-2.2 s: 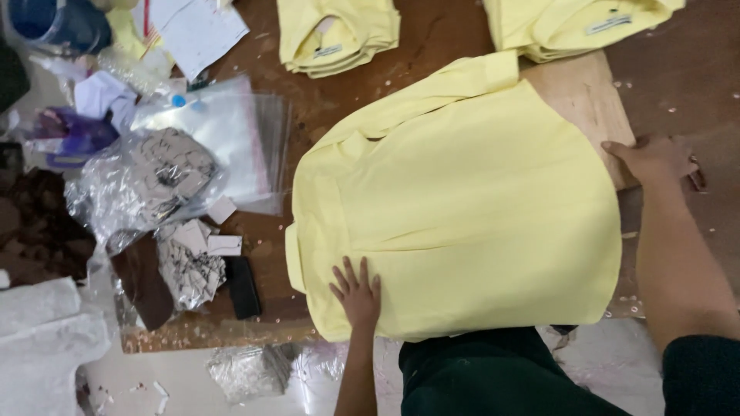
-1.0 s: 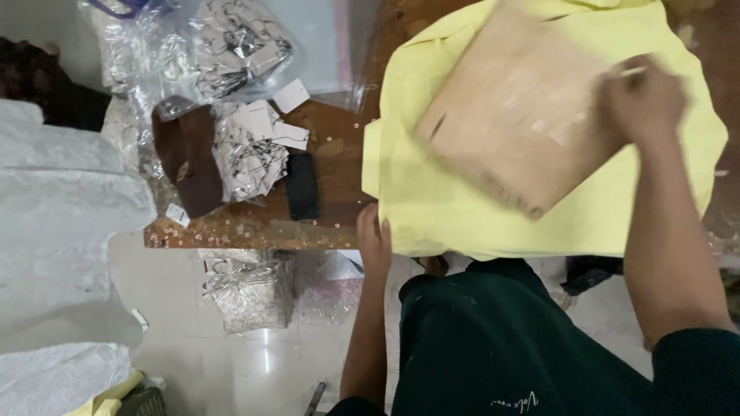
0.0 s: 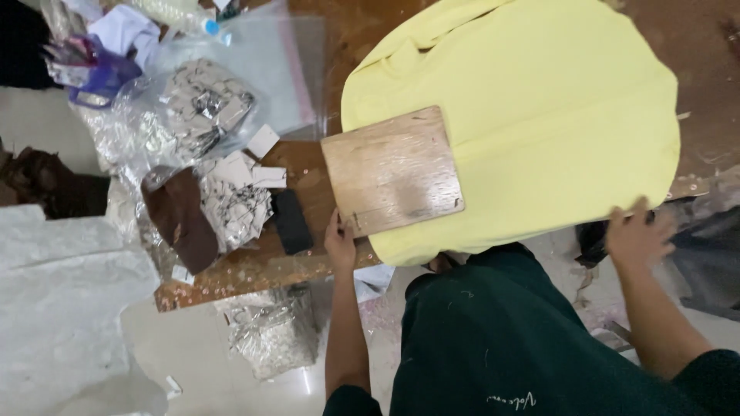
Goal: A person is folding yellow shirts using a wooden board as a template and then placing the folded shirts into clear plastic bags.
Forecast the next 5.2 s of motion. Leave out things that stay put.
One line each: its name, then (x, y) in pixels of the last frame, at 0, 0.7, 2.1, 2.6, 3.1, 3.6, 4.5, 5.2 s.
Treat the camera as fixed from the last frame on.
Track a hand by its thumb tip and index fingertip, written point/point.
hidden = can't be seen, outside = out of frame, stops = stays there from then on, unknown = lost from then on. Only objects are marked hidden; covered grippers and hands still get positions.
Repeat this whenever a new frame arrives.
yellow long-sleeved shirt: (515, 127) (526, 122) (559, 102) (573, 84) (570, 102) (563, 75) outside (541, 54)
wooden folding board: (392, 171) (341, 176) stops
left hand: (346, 223)/(334, 210) (411, 268)/(388, 257) (402, 257)/(372, 253) (427, 237)/(418, 245) (455, 203)/(448, 190) (413, 200)/(406, 190) (362, 66)/(341, 64) (383, 144)/(381, 152)
right hand: (616, 205)/(638, 198) (619, 206)/(577, 217) (566, 184)/(578, 164) (523, 200)/(539, 186) (512, 71)/(509, 54) (638, 102)/(618, 86) outside (618, 83)/(612, 70)

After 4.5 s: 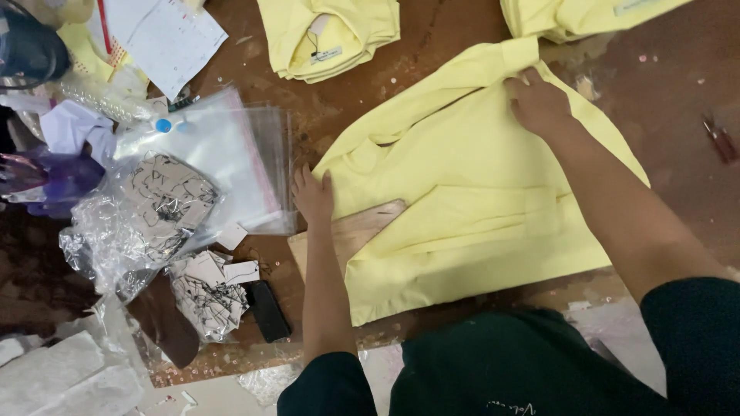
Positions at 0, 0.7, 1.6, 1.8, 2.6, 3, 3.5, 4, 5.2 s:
yellow long-sleeved shirt: (474, 185) (476, 243) (478, 245) (479, 245) (456, 260) (464, 296) (450, 303) (474, 255) (475, 250)
left hand: (326, 173)/(305, 166) (346, 277)/(345, 283) (344, 281)/(343, 273) (346, 281)/(347, 277) (344, 282)/(346, 274) (392, 284)/(395, 270) (339, 301)/(361, 287) (355, 287)/(357, 301) (337, 236)/(320, 220)
right hand: (519, 103)/(509, 88) (591, 209)/(586, 195) (591, 190)/(585, 177) (532, 153)/(527, 143) (551, 193)/(580, 208) outside (339, 244)/(328, 213) (409, 268)/(408, 259) (420, 210)/(428, 179)

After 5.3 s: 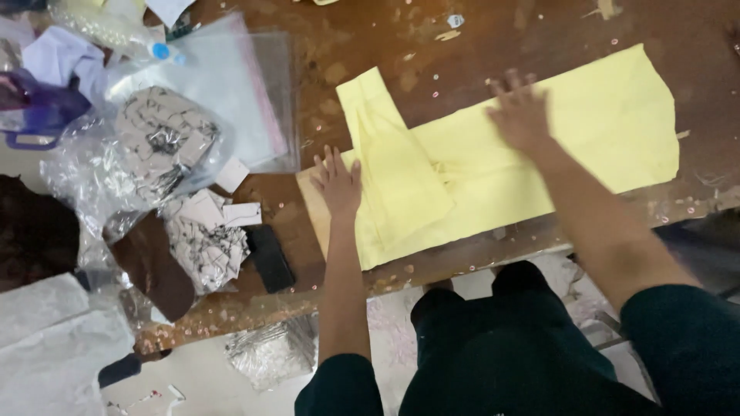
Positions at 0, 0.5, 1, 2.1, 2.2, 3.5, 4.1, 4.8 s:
yellow long-sleeved shirt: (503, 156) (500, 145) (500, 158) (460, 162) (451, 167) (432, 178) (374, 210) (371, 203)
left hand: (354, 158)/(332, 147) (465, 139)/(443, 113) (680, 169)/(643, 128) (599, 180)/(588, 171) (565, 194)/(560, 190) (561, 205)/(540, 187) (361, 269)/(377, 276) (348, 261)/(347, 270)
right hand: (487, 107)/(493, 77) (627, 71)/(654, 41) (637, 75)/(660, 42) (565, 69)/(561, 70) (542, 78)/(540, 78) (525, 151)/(522, 150) (327, 223)/(326, 219) (353, 167)/(358, 149)

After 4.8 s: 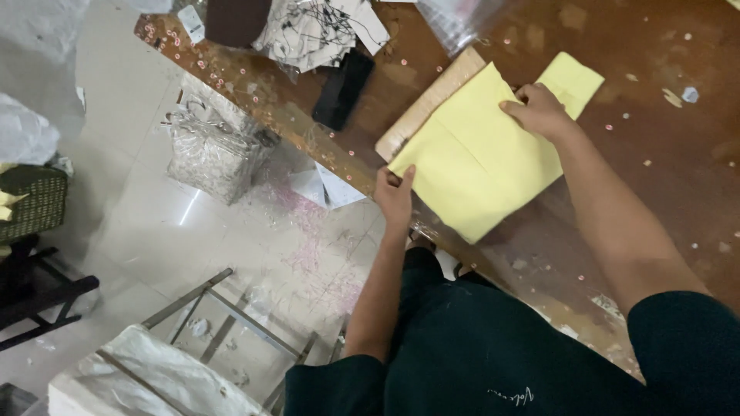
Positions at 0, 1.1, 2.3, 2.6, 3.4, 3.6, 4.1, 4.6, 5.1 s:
yellow long-sleeved shirt: (480, 153) (530, 215) (533, 199) (551, 207) (559, 226) (559, 227) (576, 235) (579, 237) (571, 232)
wooden folding board: (430, 104) (510, 277) (591, 316) (688, 299) (726, 301) stops
left hand: (412, 171)/(397, 175) (476, 277)/(477, 266) (528, 203)/(540, 176) (550, 210)/(569, 190) (541, 283)/(552, 251) (545, 285)/(553, 250) (555, 306)/(560, 259) (551, 323)/(561, 265) (542, 318)/(556, 262)
right hand: (504, 112)/(516, 104) (578, 255)/(584, 248) (607, 379)/(596, 382) (658, 365)/(668, 360) (620, 225)/(637, 221) (615, 224)/(631, 222) (523, 284)/(530, 256) (537, 282)/(533, 268) (530, 275)/(526, 263)

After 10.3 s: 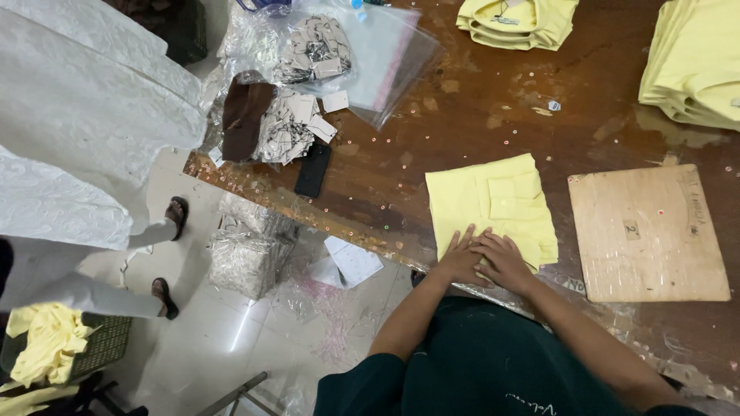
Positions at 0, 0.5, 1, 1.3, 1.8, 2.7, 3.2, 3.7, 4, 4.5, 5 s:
yellow long-sleeved shirt: (490, 214) (495, 215) (494, 217) (488, 221) (489, 224) (498, 217) (485, 205) (496, 201) (498, 196) (495, 197) (503, 223)
clear plastic bag: hidden hidden hidden hidden hidden hidden hidden (367, 44) (372, 37) (412, 108) (432, 188)
left hand: (493, 290)/(496, 244) (496, 289)/(499, 244) (500, 282)/(503, 249) (451, 238)/(430, 224) (468, 252)/(440, 245) (515, 274)/(517, 247) (475, 225)/(480, 223) (392, 103)/(387, 98) (385, 95)/(386, 96) (428, 160)/(424, 162) (461, 232)/(457, 231)
right hand: (474, 269)/(470, 252) (475, 266)/(471, 252) (482, 254)/(472, 244) (545, 211)/(553, 208) (531, 218)/(532, 218) (497, 230)/(499, 227) (486, 211)/(488, 212) (498, 200)/(500, 208) (500, 196)/(501, 204) (497, 195)/(498, 206) (503, 228)/(509, 240)

